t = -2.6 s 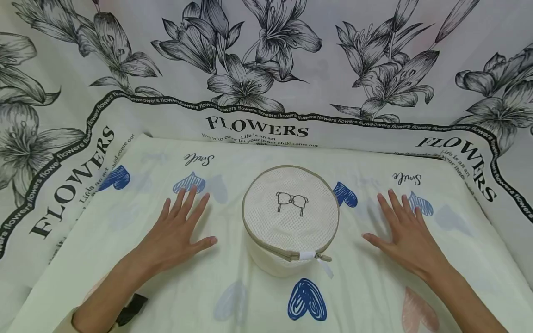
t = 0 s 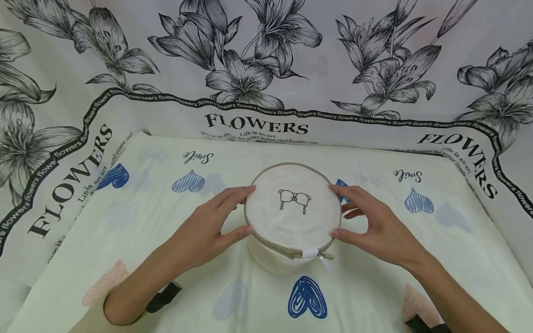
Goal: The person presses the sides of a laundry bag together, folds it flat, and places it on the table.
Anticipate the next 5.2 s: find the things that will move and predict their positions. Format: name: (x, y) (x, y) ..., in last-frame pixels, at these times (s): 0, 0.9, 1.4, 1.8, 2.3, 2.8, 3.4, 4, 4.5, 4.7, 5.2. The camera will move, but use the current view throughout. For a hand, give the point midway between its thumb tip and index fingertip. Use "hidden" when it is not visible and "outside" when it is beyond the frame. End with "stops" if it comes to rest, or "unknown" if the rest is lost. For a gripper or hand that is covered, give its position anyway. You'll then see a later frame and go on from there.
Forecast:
round white mesh laundry bag: (292, 213) (290, 213) (289, 215) (289, 215) (289, 218) (288, 222) (287, 225) (287, 229) (286, 231) stops
left hand: (247, 211) (246, 207) (247, 207) (247, 206) (247, 206) (249, 213) (252, 211) (254, 218) (254, 221) (255, 224) (266, 233)
right hand: (327, 212) (322, 205) (319, 208) (319, 212) (315, 217) (310, 223) (308, 225) (307, 231) (305, 234) (303, 233) (293, 239)

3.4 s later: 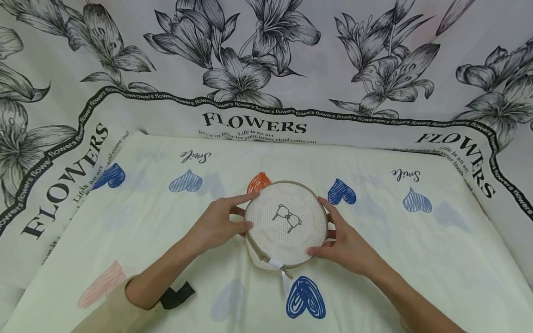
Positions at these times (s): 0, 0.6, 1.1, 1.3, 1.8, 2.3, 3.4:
round white mesh laundry bag: (286, 225) (286, 229) (284, 231) (283, 232) (282, 233) (279, 236) (280, 239)
left hand: (250, 211) (252, 218) (252, 220) (253, 224) (264, 233) (266, 241) (268, 242)
right hand: (306, 225) (305, 231) (303, 234) (301, 233) (291, 239) (282, 242) (283, 243)

